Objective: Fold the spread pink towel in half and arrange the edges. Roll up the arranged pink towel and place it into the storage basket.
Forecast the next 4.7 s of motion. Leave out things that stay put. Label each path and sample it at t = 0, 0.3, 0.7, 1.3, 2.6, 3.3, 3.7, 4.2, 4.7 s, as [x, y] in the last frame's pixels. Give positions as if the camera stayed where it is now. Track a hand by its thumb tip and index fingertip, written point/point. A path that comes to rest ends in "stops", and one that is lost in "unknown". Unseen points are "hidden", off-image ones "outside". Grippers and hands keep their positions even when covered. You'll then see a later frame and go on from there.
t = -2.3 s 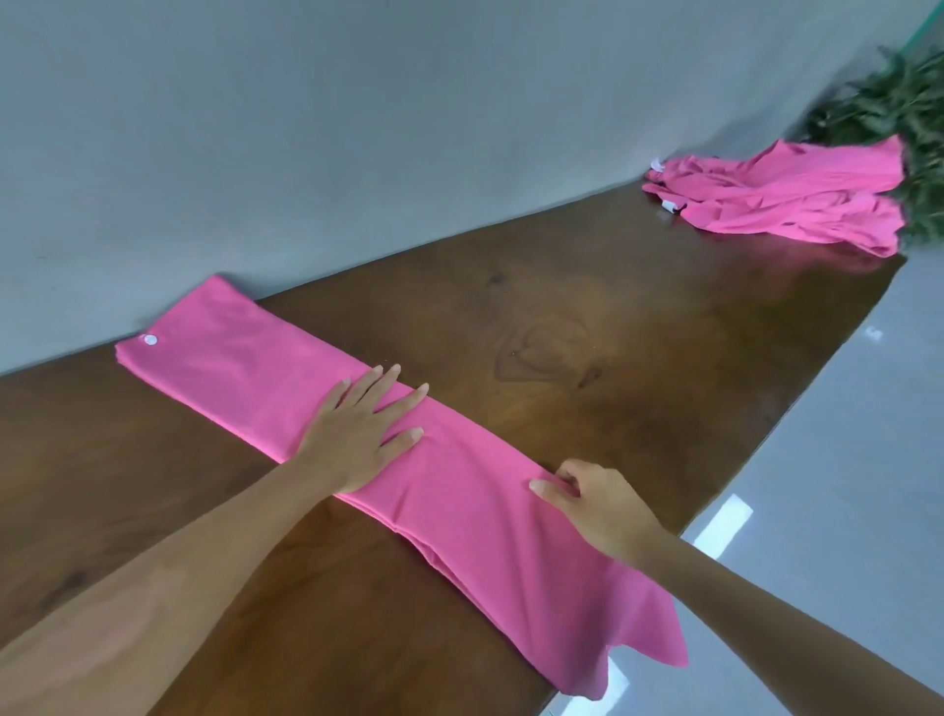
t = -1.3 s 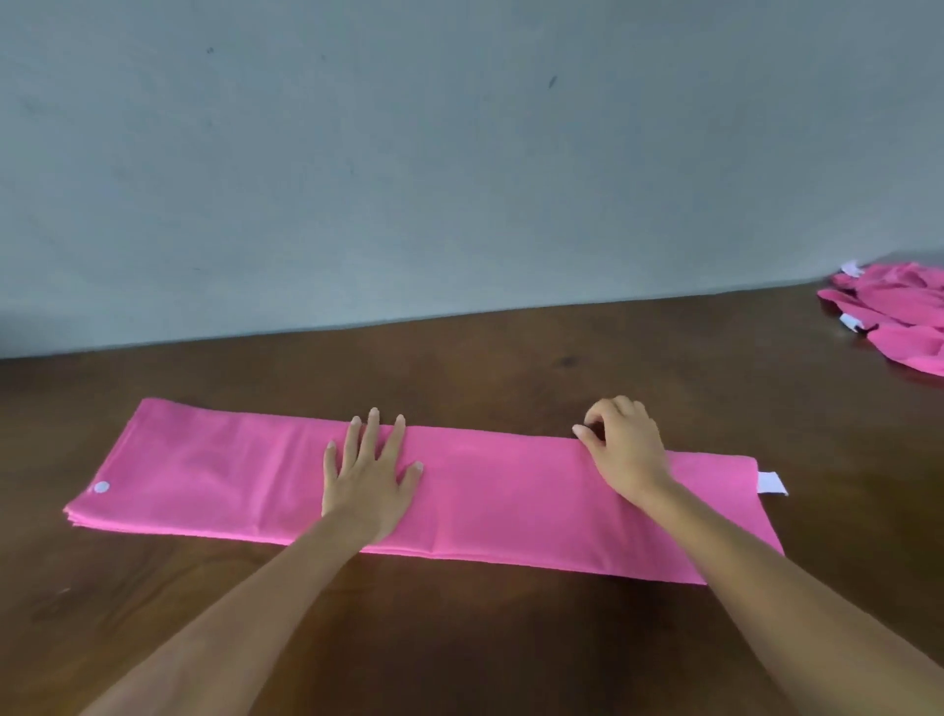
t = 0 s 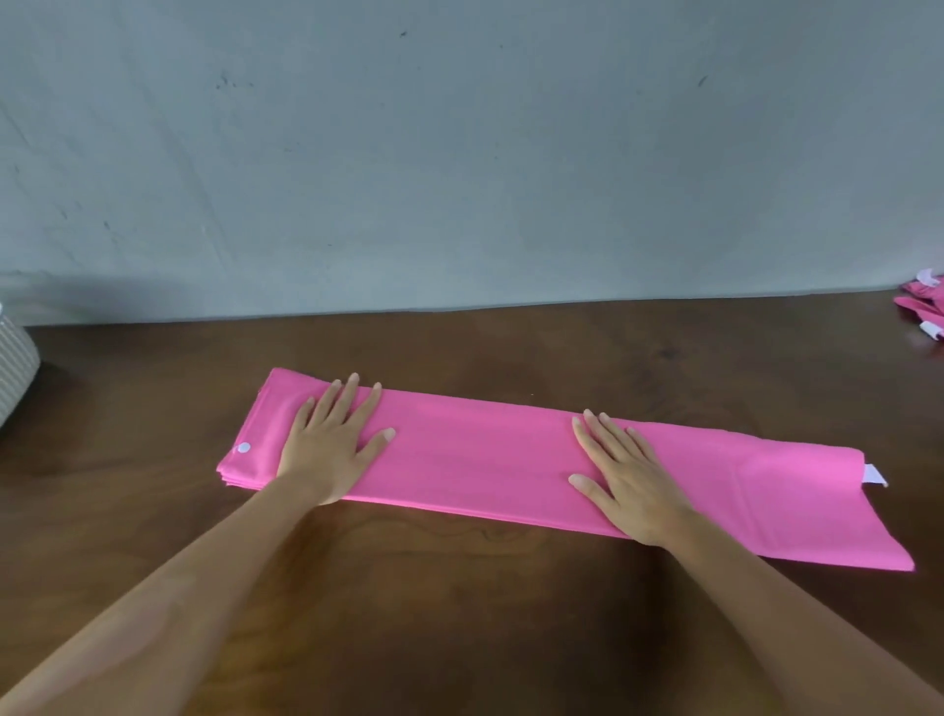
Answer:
pink towel: [531, 465] [512, 466] [519, 463] [576, 470] [635, 514] [744, 567] [879, 558] [899, 544] [856, 550]
left hand: [388, 427]/[376, 379] [328, 410]/[311, 371] [439, 413]/[421, 373] [550, 447]/[520, 404] outside/[652, 670] outside outside outside/[925, 547] outside/[907, 551]
right hand: [577, 470]/[580, 416] [548, 471]/[554, 416] [549, 468]/[564, 412] [655, 481]/[661, 426] [844, 544]/[829, 483] outside/[909, 524] outside outside [937, 524]/[925, 541]

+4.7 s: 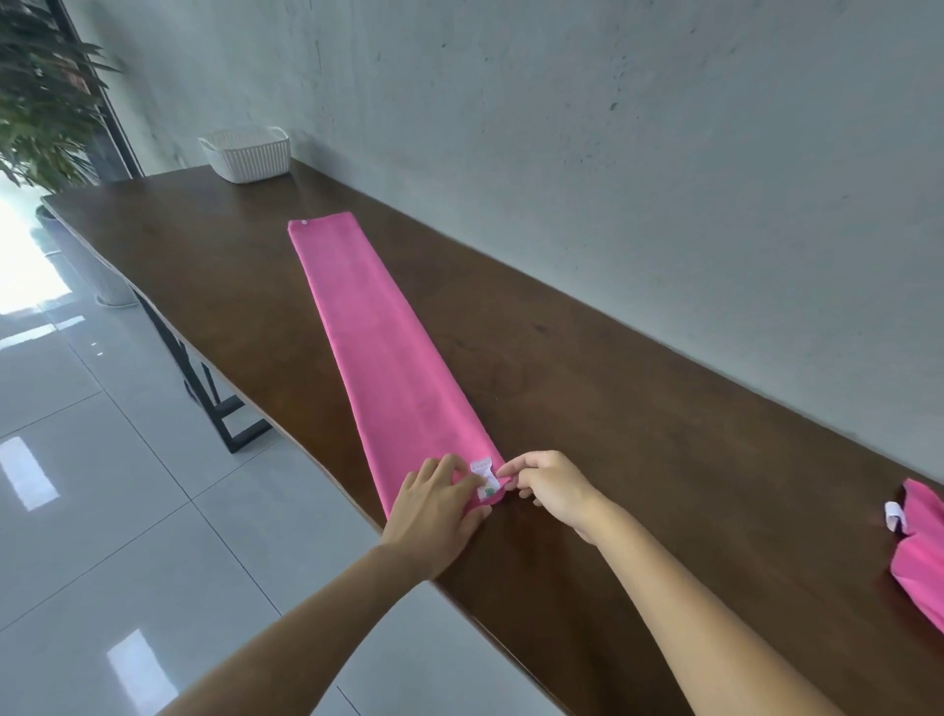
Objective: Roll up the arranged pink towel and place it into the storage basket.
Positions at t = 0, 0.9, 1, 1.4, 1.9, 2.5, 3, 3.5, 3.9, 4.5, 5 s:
pink towel: [383, 354] [381, 351] [385, 351] [398, 358] [406, 368] [405, 369] [403, 367] [399, 364] [398, 361] [397, 359] [396, 368]
left hand: [489, 500]/[485, 480] [486, 483]/[484, 478] [484, 477]/[482, 476] [482, 486]/[479, 477] [423, 497]/[424, 517] [415, 499]/[420, 504] [426, 509]/[417, 504] [408, 476]/[400, 503] [406, 477]/[407, 489] [403, 475]/[406, 480] [393, 476]/[383, 493]
right hand: [524, 483]/[499, 479] [508, 484]/[499, 469] [502, 481]/[495, 464] [491, 469]/[500, 469] [490, 462]/[500, 473] [504, 464]/[489, 470] [491, 482]/[487, 470] [478, 445]/[489, 453] [485, 453]/[492, 458] [482, 455]/[488, 451] [475, 456]/[487, 460]

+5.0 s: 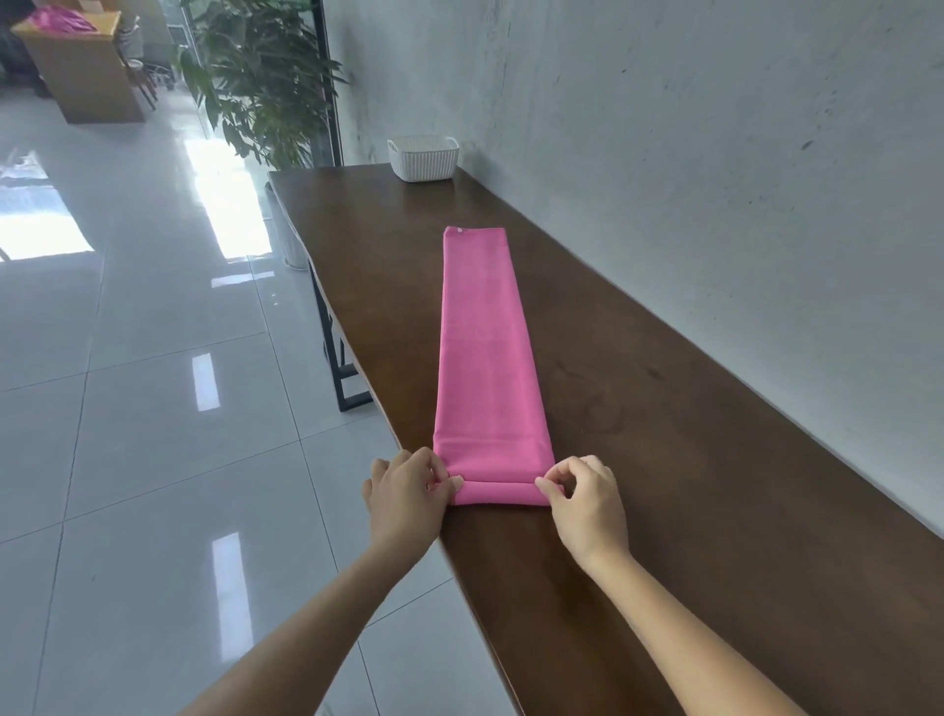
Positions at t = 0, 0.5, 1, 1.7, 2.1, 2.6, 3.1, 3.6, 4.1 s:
pink towel: [487, 369] [485, 373] [489, 393] [488, 394] [489, 393] [491, 386] [490, 377] [487, 362] [480, 349]
left hand: [454, 470]/[441, 483] [457, 496]/[449, 486] [446, 495]/[442, 510] [449, 536]/[445, 513] [453, 494]/[446, 490] [451, 482]/[449, 484] [457, 464]/[453, 462] [458, 444]/[454, 446] [462, 435]/[455, 434]
right hand: [541, 480]/[551, 488] [542, 507]/[547, 490] [540, 512]/[547, 517] [538, 495]/[546, 508] [533, 529]/[542, 507] [534, 482]/[550, 496] [536, 478]/[549, 480] [532, 441]/[555, 447] [525, 430]/[533, 444]

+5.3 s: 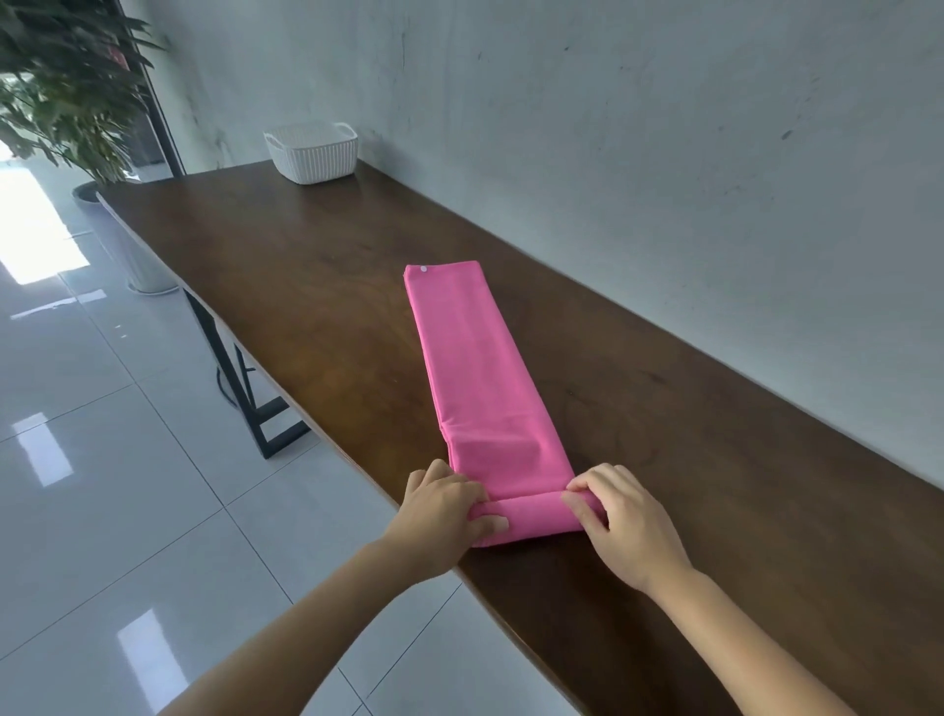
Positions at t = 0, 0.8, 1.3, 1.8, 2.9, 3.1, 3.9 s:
pink towel: [491, 410] [482, 419] [474, 418] [472, 408] [460, 396] [466, 410] [473, 411]
left hand: [507, 510]/[485, 515] [485, 524]/[469, 502] [464, 492]/[447, 486] [467, 488]/[445, 499] [453, 476]/[436, 454] [443, 470]/[429, 468] [446, 469]/[429, 457]
right hand: [569, 493]/[570, 488] [552, 501]/[562, 504] [536, 465]/[576, 460] [535, 469]/[542, 460] [519, 424]/[530, 436] [522, 454]/[527, 439] [525, 429]/[532, 443]

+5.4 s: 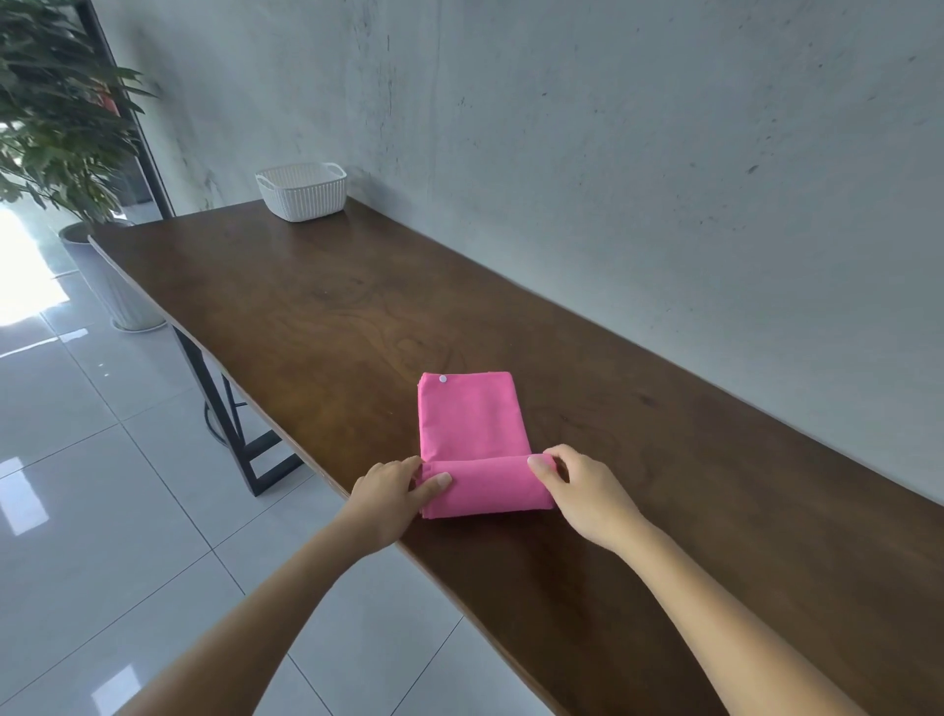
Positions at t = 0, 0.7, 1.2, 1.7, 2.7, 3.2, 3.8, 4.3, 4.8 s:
pink towel: [476, 449] [469, 452] [465, 469] [460, 482] [458, 506] [451, 487] [473, 462] [500, 450] [524, 438]
left hand: [447, 470]/[411, 497] [443, 467]/[423, 454] [430, 466]/[418, 477] [425, 467]/[411, 477] [433, 491]/[394, 514] [428, 445]/[390, 461] [499, 494]/[470, 431] [540, 463]/[509, 406] [567, 442]/[520, 397]
right hand: [535, 455]/[543, 456] [520, 445]/[525, 465] [506, 444]/[519, 455] [502, 483]/[511, 469] [506, 472]/[510, 466] [494, 441]/[495, 458] [513, 401]/[502, 441] [567, 389]/[527, 435] [588, 383]/[544, 419]

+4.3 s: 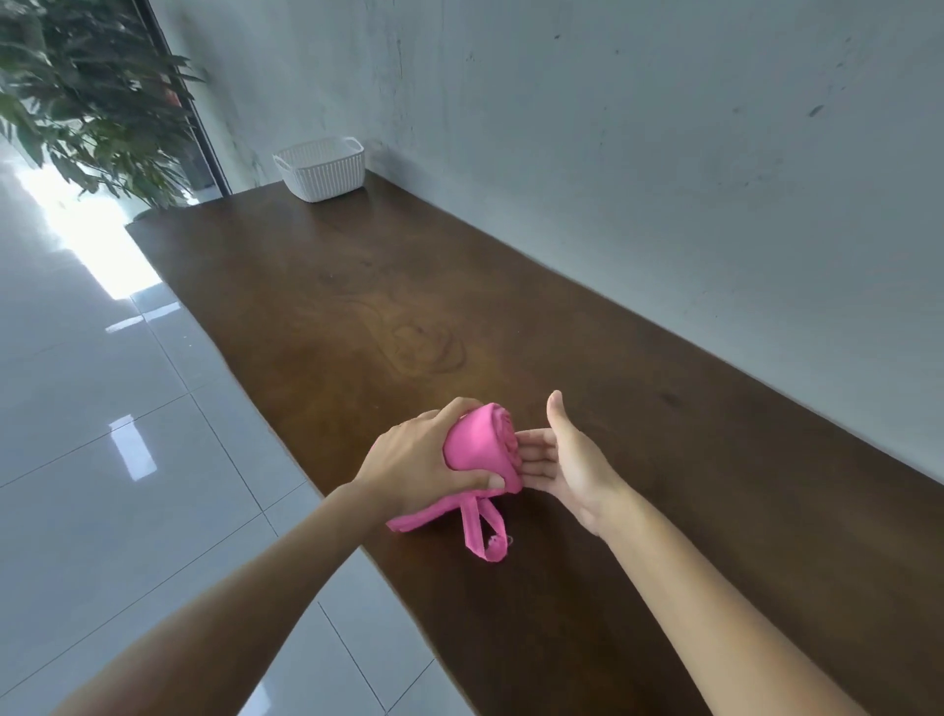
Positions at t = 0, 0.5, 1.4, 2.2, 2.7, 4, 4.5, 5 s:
pink towel: [466, 461] [485, 452] [192, 474] [18, 474] [83, 341] [256, 213] [254, 147] [311, 131]
left hand: [507, 479]/[485, 410] [533, 461]/[488, 403] [216, 418]/[211, 402] [15, 410]/[54, 403] [47, 270]/[125, 317] [243, 220]/[262, 196] [244, 144]/[260, 150] [314, 123]/[310, 134]
right hand: [549, 394]/[508, 440] [566, 390]/[517, 428] [322, 432]/[293, 445] [87, 424]/[95, 390] [80, 309]/[133, 295] [271, 179]/[283, 200] [290, 130]/[299, 149] [297, 140]/[301, 149]

